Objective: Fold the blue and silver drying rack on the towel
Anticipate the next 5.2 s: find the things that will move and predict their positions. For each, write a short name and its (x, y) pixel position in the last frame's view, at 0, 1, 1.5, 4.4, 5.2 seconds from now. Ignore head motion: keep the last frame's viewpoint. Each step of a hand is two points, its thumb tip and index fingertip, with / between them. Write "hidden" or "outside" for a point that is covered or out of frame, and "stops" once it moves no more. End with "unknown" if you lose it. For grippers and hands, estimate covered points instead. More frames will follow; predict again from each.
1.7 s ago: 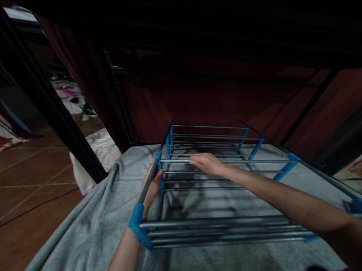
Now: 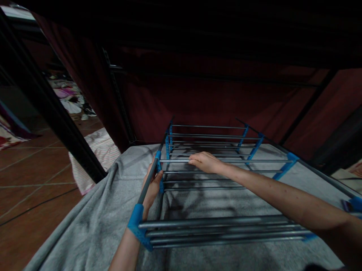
blue and silver drying rack: (218, 179) (216, 179) (218, 179) (248, 192) (251, 198)
left hand: (163, 170)/(159, 160) (163, 171)/(160, 160) (167, 176)/(165, 167) (144, 206)/(152, 208) (143, 210)/(154, 204)
right hand: (189, 162)/(192, 167) (190, 163)/(187, 162) (194, 177)/(193, 175) (359, 195)/(335, 195) (357, 196)/(333, 195)

